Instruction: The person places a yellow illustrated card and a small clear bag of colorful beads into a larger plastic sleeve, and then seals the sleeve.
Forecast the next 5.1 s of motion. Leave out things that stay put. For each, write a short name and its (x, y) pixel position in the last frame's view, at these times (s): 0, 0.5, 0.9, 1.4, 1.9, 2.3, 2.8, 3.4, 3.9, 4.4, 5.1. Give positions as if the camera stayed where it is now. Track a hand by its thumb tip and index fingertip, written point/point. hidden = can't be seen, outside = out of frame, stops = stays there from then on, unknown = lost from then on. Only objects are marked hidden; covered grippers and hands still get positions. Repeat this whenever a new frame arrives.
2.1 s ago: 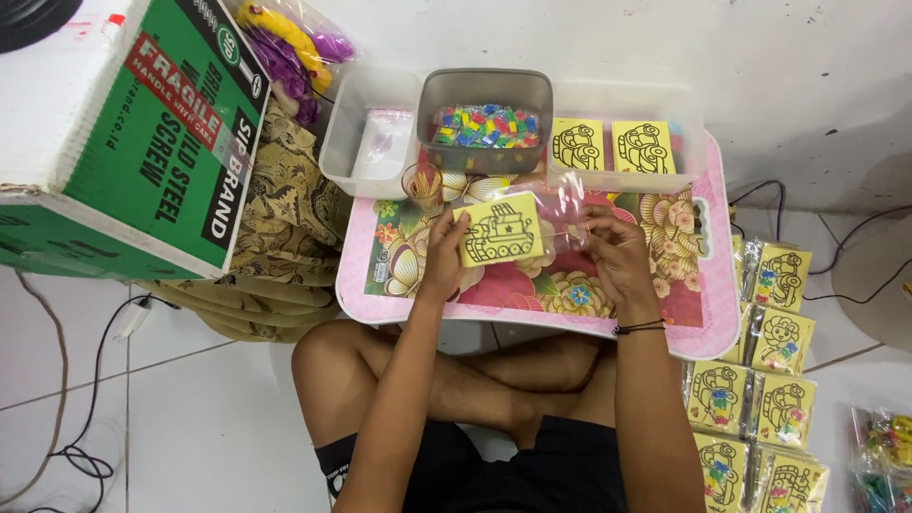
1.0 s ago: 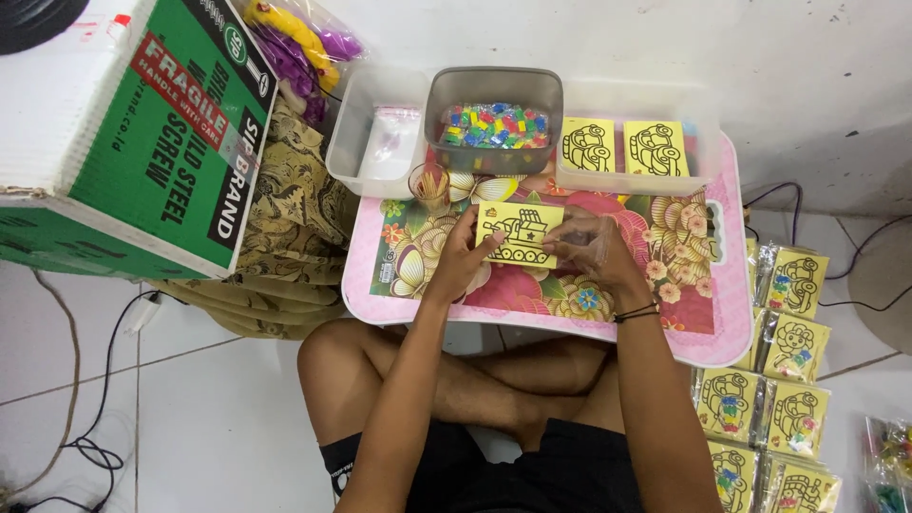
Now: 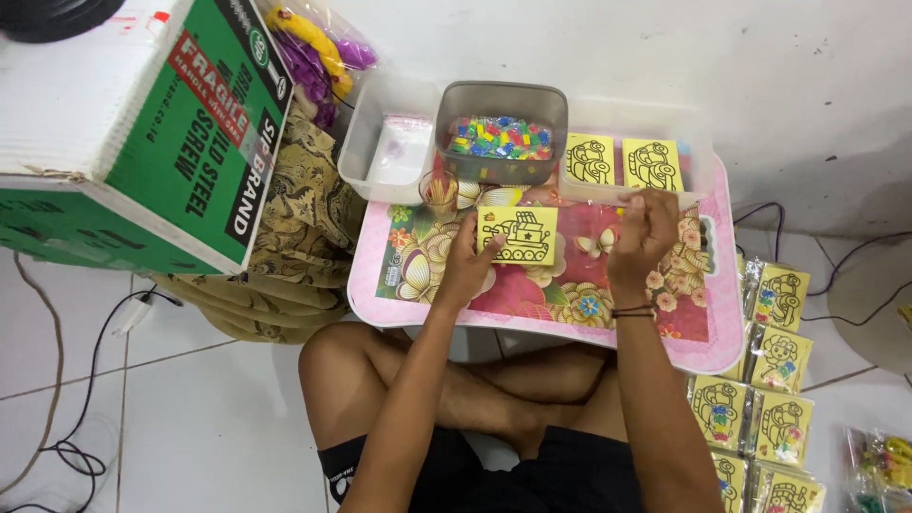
yellow card with tank drawing: (517, 235) (524, 240) (525, 240) (526, 239) (513, 240) (517, 247) (519, 245) (524, 257) (523, 263) (523, 263) (528, 245)
clear plastic sleeve: (533, 237) (536, 241) (536, 241) (548, 242) (533, 243) (537, 250) (536, 246) (537, 258) (536, 264) (536, 264) (538, 235)
small bag of colorful beads: hidden hidden (461, 140) (535, 134) (604, 246) (559, 246) (529, 235) (511, 239) (514, 247) stops
left hand: (500, 236)/(496, 216) (507, 238)/(504, 219) (510, 238)/(509, 220) (508, 239)/(505, 217) (498, 238)/(494, 218) (501, 244)/(498, 221) (505, 243)/(501, 221) (514, 259)/(505, 223) (503, 242)/(510, 233) (504, 250)/(508, 235) (507, 259)/(492, 253)
right hand: (641, 196)/(620, 200) (466, 155)/(486, 153) (480, 177)/(472, 159) (538, 141)/(537, 122) (616, 256)/(622, 225) (580, 248)/(586, 221) (559, 239)/(575, 207) (532, 244)/(541, 238) (539, 252)/(542, 248) (532, 253)/(538, 248) (560, 228)/(590, 192)

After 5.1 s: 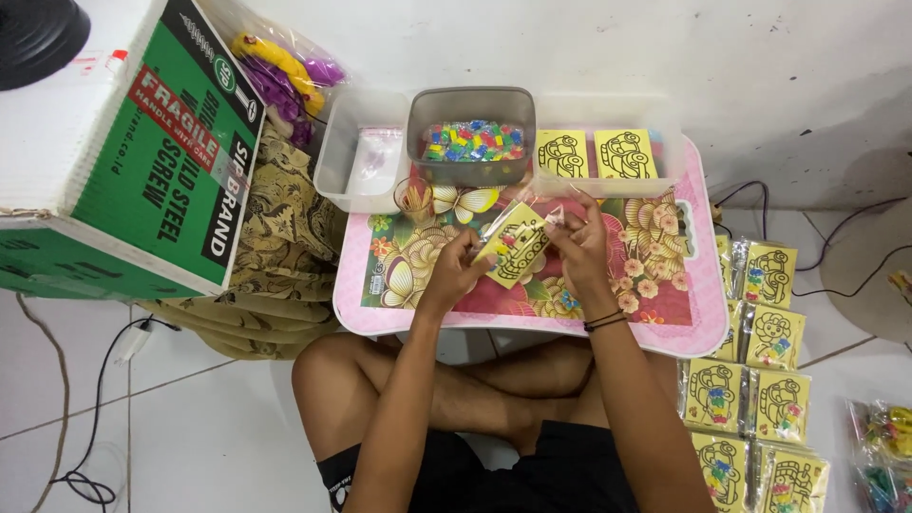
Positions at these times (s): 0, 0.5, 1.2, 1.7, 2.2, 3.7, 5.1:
yellow card with tank drawing: (514, 245) (515, 276) (513, 275) (507, 260) (505, 257) (506, 251) (510, 264)
clear plastic sleeve: (523, 235) (516, 262) (511, 260) (504, 247) (502, 245) (509, 241) (511, 251)
small bag of colorful beads: (503, 249) (507, 290) (506, 289) (504, 276) (501, 273) (492, 266) (512, 285)
left hand: (495, 260)/(479, 255) (483, 242)/(471, 217) (480, 242)/(471, 225) (473, 238)/(460, 211) (474, 236)/(456, 207) (479, 239)/(460, 201) (478, 239)/(467, 205)
right hand: (544, 226)/(572, 189) (531, 243)/(552, 196) (533, 232)/(550, 198) (534, 234)/(545, 198) (526, 242)/(540, 204) (538, 231)/(545, 193) (532, 243)/(539, 205)

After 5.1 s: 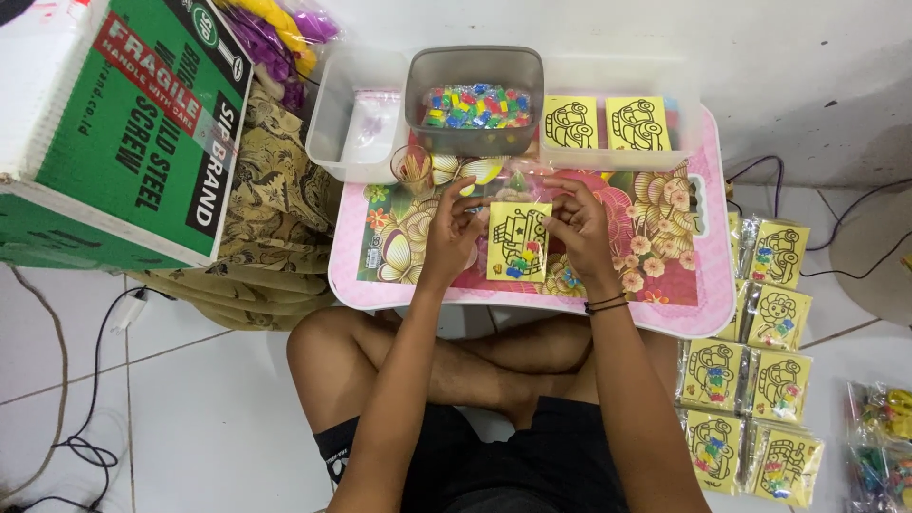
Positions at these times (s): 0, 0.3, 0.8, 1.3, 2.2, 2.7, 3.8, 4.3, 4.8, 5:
yellow card with tank drawing: (517, 241) (518, 243) (517, 245) (514, 244) (514, 234) (526, 225) (684, 301) (840, 466) (817, 477) (817, 477)
clear plastic sleeve: (519, 228) (518, 231) (516, 235) (514, 241) (514, 234) (525, 225) (684, 301) (840, 466) (817, 477) (817, 477)
small bag of colorful beads: (519, 264) (522, 265) (522, 265) (518, 262) (519, 252) (534, 243) (679, 318) (807, 494) stops
left hand: (485, 214)/(473, 177) (487, 216)/(473, 182) (487, 215)/(476, 188) (484, 210)/(485, 201) (486, 215)/(476, 197) (483, 218)/(491, 200) (498, 221)/(508, 216) (501, 225)/(511, 221) (503, 226)/(516, 223) (505, 228)/(518, 226)
right hand: (541, 220)/(550, 179) (541, 213)/(541, 191) (531, 216)/(540, 192) (536, 215)/(539, 210) (542, 211)/(550, 181) (551, 210)/(546, 196) (722, 305)/(719, 289) (886, 474)/(888, 460) (738, 452)/(746, 443) (737, 446)/(741, 440)

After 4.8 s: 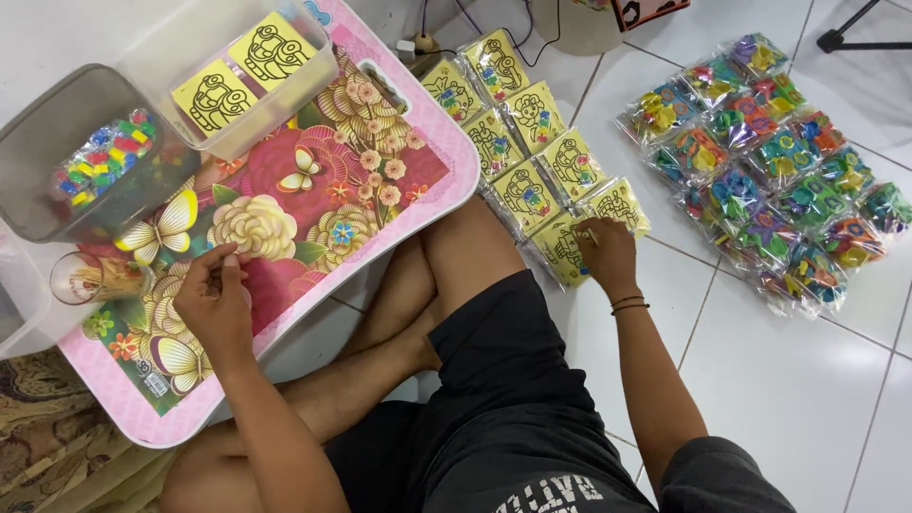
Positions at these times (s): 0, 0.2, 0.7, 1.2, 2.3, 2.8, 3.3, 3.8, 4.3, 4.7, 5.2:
right hand: (579, 239)/(578, 228) (575, 235)/(574, 229) (546, 251)/(555, 234) (545, 276)/(562, 233) (554, 268)/(548, 231) (553, 261)/(547, 227) (560, 264)/(551, 229) (587, 282)/(550, 241) (586, 287)/(548, 241) (581, 291)/(552, 237) (550, 267)/(553, 225)

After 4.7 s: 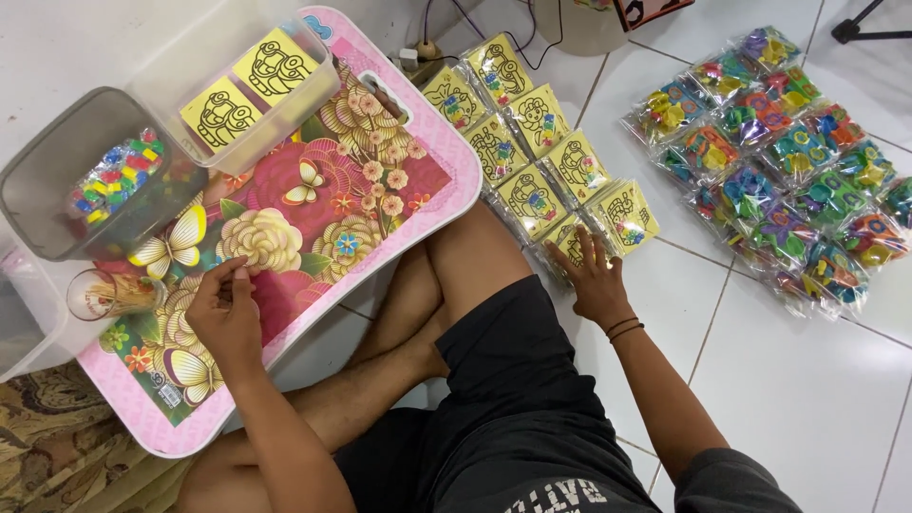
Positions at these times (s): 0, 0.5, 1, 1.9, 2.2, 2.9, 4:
left hand: (243, 270)/(249, 260) (241, 271)/(249, 260) (240, 272)/(248, 261) (240, 277)/(246, 265) (236, 281)/(240, 269) (217, 292)/(220, 280) (215, 294)/(211, 273)
right hand: (583, 296)/(551, 243) (550, 273)/(552, 231) (554, 264)/(543, 227) (524, 235)/(531, 188) (405, 188)/(388, 139) (9, 318)/outside outside

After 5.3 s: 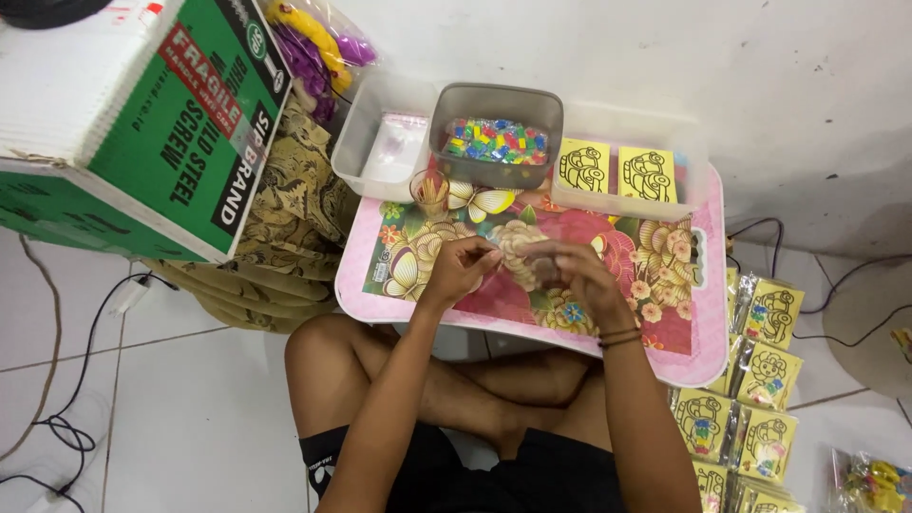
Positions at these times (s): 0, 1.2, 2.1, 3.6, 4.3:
clear plastic sleeve: (510, 262) (518, 261) (529, 253) (532, 274) (511, 298)
left hand: (498, 258)/(500, 262) (504, 264)/(499, 262) (506, 258)/(497, 256) (508, 275)/(512, 282) (514, 276)/(506, 276)
right hand: (562, 264)/(529, 249) (537, 242)/(540, 236) (569, 230)/(572, 221) (541, 257)/(539, 267) (622, 188)/(619, 193)

